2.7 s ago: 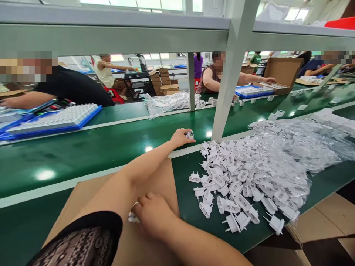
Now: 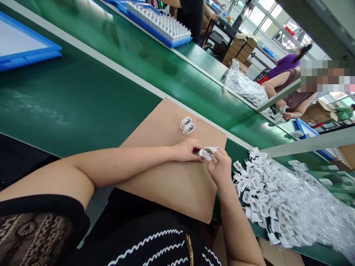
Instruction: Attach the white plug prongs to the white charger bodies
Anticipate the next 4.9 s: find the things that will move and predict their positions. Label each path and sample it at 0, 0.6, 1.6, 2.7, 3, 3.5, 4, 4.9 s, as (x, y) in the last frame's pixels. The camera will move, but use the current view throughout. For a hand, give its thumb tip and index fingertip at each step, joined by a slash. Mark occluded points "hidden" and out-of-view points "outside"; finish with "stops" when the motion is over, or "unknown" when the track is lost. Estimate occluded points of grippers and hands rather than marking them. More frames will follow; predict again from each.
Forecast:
white charger body: (199, 153) (224, 112) (88, 37) stops
white charger body: (189, 129) (189, 129) (203, 151) stops
white plug prong cap: (204, 154) (226, 111) (84, 27) stops
white plug prong cap: hidden (236, 166) (223, 154) (204, 151) (205, 150) (205, 151) (205, 152) (208, 152)
left hand: (204, 161)/(202, 158) (214, 117)/(215, 110) (202, 155)/(213, 148) (205, 157)/(204, 154) stops
right hand: (211, 157)/(204, 150) (239, 168)/(238, 162) (225, 156)/(228, 148) (211, 153)/(205, 146) (213, 153)/(204, 147) (213, 154)/(205, 154) (210, 155)/(203, 152) (209, 152)/(205, 148)

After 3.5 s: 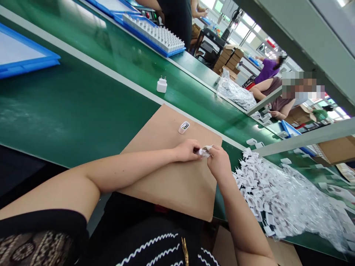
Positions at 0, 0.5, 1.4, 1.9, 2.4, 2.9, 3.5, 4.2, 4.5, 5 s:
white charger body: (198, 151) (203, 154) (203, 155) (198, 152) (197, 150) (195, 151) (199, 153) (208, 173) (224, 168) (186, 87)
white charger body: hidden (257, 144) (257, 144) (257, 144) (257, 144) (257, 144) (257, 144) (257, 144) (257, 144) (242, 135)
white plug prong cap: (204, 152) (205, 155) (208, 153) (204, 153) (204, 153) (204, 153) (205, 154) (206, 155) (203, 143) (177, 89)
left hand: (203, 159)/(201, 156) (204, 160)/(200, 158) (204, 160)/(202, 157) (204, 159)/(201, 157) (204, 159)/(200, 157) (204, 159)/(199, 157) (204, 159)/(200, 157) (204, 159)/(207, 152) (200, 145)/(200, 138) (178, 95)/(174, 89)
right hand: (211, 155)/(204, 156) (208, 157)/(201, 154) (207, 153)/(203, 150) (210, 154)/(203, 151) (211, 156)/(206, 157) (210, 154)/(204, 153) (209, 157)/(204, 155) (207, 156)/(206, 148) (224, 158)/(232, 147) (240, 138)/(246, 131)

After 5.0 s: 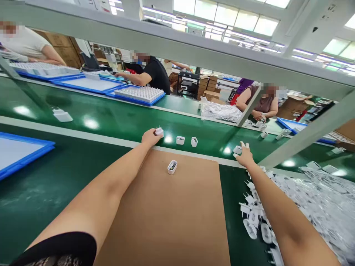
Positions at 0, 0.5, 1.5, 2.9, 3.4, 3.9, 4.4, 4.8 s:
white charger body: (159, 132) (57, 138) stops
white charger body: (180, 140) (175, 139) (191, 211) (174, 219) (169, 218) (165, 226) (170, 172) (162, 142)
white charger body: (194, 142) (185, 141) (195, 187) stops
white charger body: (238, 150) (189, 137) (199, 181) stops
white plug prong cap: (160, 130) (54, 134) stops
white plug prong cap: hidden hidden hidden (146, 236) (149, 228) (151, 238) (165, 178) (162, 141)
left hand: (162, 135)/(158, 130) (178, 142)/(177, 139) (193, 214)/(195, 207) (190, 221)/(192, 215) (191, 219)/(190, 217) (191, 220)/(190, 218) (182, 166)/(181, 160) (168, 142)/(165, 137)
right hand: (237, 155)/(240, 145) (190, 139)/(190, 135) (246, 182)/(245, 177) (200, 216)/(195, 209) (201, 215)/(194, 222) (201, 217)/(194, 219) (249, 184)/(249, 178) (249, 182)/(247, 176)

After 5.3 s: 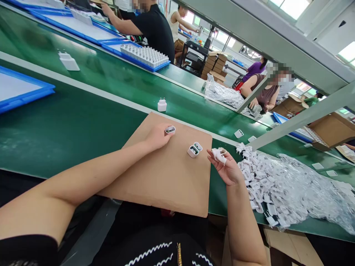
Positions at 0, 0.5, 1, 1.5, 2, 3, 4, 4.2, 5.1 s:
white charger body: (170, 130) (186, 166) (179, 165) (187, 164) (181, 112) (141, 97) stops
white charger body: (239, 134) (239, 134) (239, 134) (239, 134) (239, 134) (211, 128) (182, 170) (182, 171) (176, 107)
white plug prong cap: (217, 154) (191, 163) (182, 163) (190, 163) (182, 110) (140, 93) stops
white plug prong cap: hidden hidden hidden hidden (238, 149) (232, 159) (185, 168) (184, 169) (177, 105)
left hand: (174, 135)/(175, 130) (190, 174)/(193, 165) (189, 171)/(189, 168) (189, 170)/(189, 166) (183, 116)/(181, 113) (204, 134)/(211, 124) (190, 177)/(190, 175) (190, 177)/(189, 176) (178, 113)/(176, 109)
right hand: (217, 155)/(217, 150) (197, 166)/(197, 160) (194, 166)/(187, 163) (208, 159)/(211, 147) (238, 152)/(236, 149) (226, 164)/(224, 160) (200, 174)/(193, 175) (201, 174)/(193, 176) (233, 176)/(232, 173)

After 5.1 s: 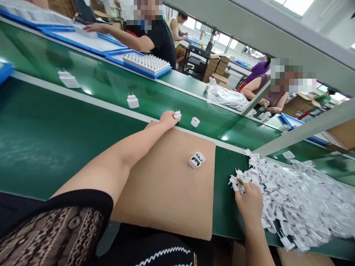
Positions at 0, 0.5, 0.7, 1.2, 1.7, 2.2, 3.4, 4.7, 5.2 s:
white charger body: (195, 162) (195, 162) (195, 162) (195, 162) (195, 162) (195, 162) (195, 162) (194, 160) (188, 177)
white charger body: (195, 122) (194, 122) (204, 130) (194, 187) (190, 185) (183, 184) (183, 199) (153, 123) (153, 123)
white plug prong cap: (240, 185) (252, 188) (246, 195) (200, 194) (169, 180) (158, 181) (187, 204) (153, 119) (153, 119)
white plug prong cap: hidden hidden hidden hidden hidden hidden hidden (219, 178) (199, 179)
left hand: (180, 121)/(177, 116) (191, 122)/(192, 118) (197, 130)/(196, 124) (200, 196)/(201, 181) (199, 192)/(195, 187) (198, 192)/(196, 188) (198, 195)/(196, 191) (199, 168)/(191, 158) (190, 186)/(193, 177)
right hand: (240, 189)/(239, 185) (234, 187)/(236, 175) (232, 189)/(229, 181) (216, 190)/(217, 183) (207, 187)/(204, 174) (200, 185)/(197, 179) (200, 188)/(211, 168) (219, 180)/(218, 172) (199, 179)/(200, 172)

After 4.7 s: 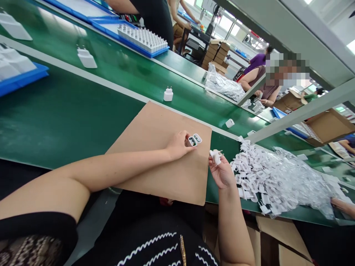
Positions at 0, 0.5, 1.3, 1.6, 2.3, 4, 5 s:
white charger body: (191, 141) (186, 155) (182, 156) (181, 156) (181, 155) (181, 156) (151, 87)
white plug prong cap: (215, 155) (201, 158) (195, 159) (194, 160) (194, 159) (193, 156) (150, 82)
left hand: (196, 148)/(189, 139) (188, 162)/(191, 155) (187, 162)/(187, 159) (186, 162)/(186, 160) (187, 161)/(186, 160) (184, 161)/(188, 155) (172, 98)/(172, 87)
right hand: (214, 156)/(213, 151) (197, 156)/(197, 150) (192, 154)/(186, 149) (191, 155)/(184, 151) (194, 158)/(190, 159) (186, 155)/(188, 145) unknown

